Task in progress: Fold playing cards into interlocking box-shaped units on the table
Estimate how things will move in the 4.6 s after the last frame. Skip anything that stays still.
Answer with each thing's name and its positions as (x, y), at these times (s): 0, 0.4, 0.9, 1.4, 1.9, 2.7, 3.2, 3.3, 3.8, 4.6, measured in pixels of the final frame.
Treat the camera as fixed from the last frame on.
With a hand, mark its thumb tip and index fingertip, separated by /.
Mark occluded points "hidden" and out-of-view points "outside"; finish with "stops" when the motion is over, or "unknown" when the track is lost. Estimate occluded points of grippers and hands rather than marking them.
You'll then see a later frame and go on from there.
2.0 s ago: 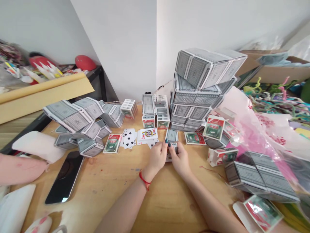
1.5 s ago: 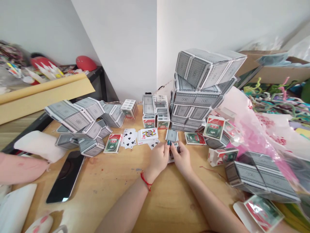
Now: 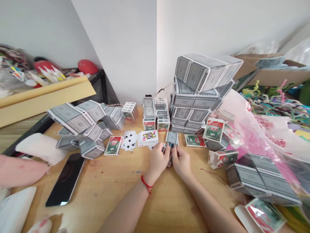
folded playing cards: (170, 155) (167, 156) (168, 154) (166, 154) (165, 155) (168, 143) (167, 150) (167, 150) (168, 153) (167, 150)
left hand: (168, 146)/(166, 152) (164, 143)/(164, 152) (165, 145)/(165, 150) (166, 145)/(165, 149) (163, 144)/(162, 151) (165, 143)/(161, 148) (164, 143)/(165, 145) (164, 143)/(165, 144) (164, 145)/(165, 147) (163, 144)/(165, 149)
right hand: (173, 148)/(173, 157) (171, 150)/(170, 156) (171, 148)/(169, 150) (169, 149)/(169, 149) (168, 151)/(169, 154) (174, 145)/(174, 140) (172, 146)/(170, 145) (171, 147)/(170, 144) (170, 147)/(170, 149) (172, 146)/(172, 146)

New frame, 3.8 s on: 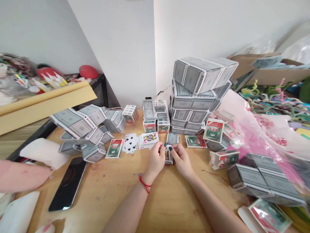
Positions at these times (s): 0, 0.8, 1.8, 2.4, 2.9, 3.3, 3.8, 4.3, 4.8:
right hand: (171, 149)/(171, 151) (173, 148)/(172, 148) (172, 149)/(171, 148) (171, 151)/(172, 152) (170, 149)/(167, 150) (169, 151)/(164, 155) (170, 149)/(165, 152) (169, 150)/(165, 154) (168, 151)/(164, 156)

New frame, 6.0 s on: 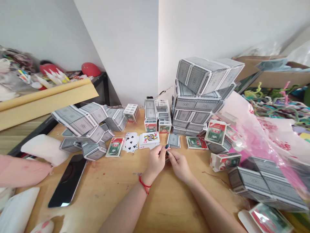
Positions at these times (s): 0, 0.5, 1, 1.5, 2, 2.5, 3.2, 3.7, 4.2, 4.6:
folded playing cards: (167, 156) (168, 154) (166, 154) (168, 158) (167, 158) (167, 155) (168, 155) (174, 152) stops
left hand: (166, 147)/(170, 149) (168, 147)/(168, 148) (162, 144)/(164, 151) (166, 147)/(169, 150) (166, 146)/(167, 153) (162, 143)/(166, 148) (164, 146)/(166, 151) (170, 149)/(173, 149) (176, 152)/(180, 147) (173, 151)/(176, 146)
right hand: (168, 154)/(164, 158) (171, 149)/(166, 150) (170, 152)/(166, 157) (170, 151)/(165, 154) (171, 155)/(164, 156) (169, 155)/(163, 154) (170, 152)/(166, 156) (179, 145)/(178, 148) (181, 144)/(178, 145) (179, 145)/(176, 144)

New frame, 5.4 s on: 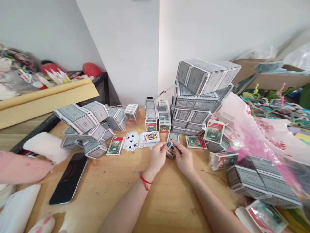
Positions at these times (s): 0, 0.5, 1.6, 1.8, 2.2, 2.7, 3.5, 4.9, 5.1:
left hand: (169, 144)/(171, 143) (169, 145)/(170, 144) (171, 149)/(174, 147) (171, 149)/(173, 147) (165, 146)/(167, 143) (167, 150)/(169, 142) (166, 149)/(170, 145) (163, 148)/(170, 144) (162, 148)/(168, 140)
right hand: (175, 148)/(171, 142) (177, 147)/(173, 144) (179, 148)/(177, 147) (180, 147)/(180, 146) (177, 146)/(175, 144) (176, 146)/(175, 146) (177, 148)/(175, 148) (173, 147)/(171, 148) (173, 146)/(173, 148)

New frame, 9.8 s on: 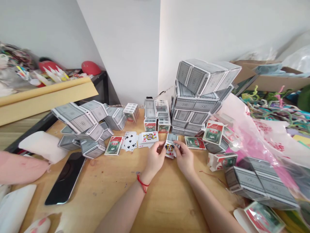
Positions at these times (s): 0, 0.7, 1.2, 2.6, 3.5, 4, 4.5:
left hand: (165, 148)/(167, 143) (167, 149)/(170, 147) (167, 149)/(167, 143) (167, 151)/(172, 144) (170, 150)/(171, 150) (168, 151)/(171, 146) (173, 155)/(170, 141)
right hand: (175, 147)/(173, 143) (172, 146)/(170, 150) (174, 148)/(171, 148) (179, 145)/(177, 144) (175, 148)/(174, 146) (186, 143)/(185, 142) (178, 145)/(177, 143)

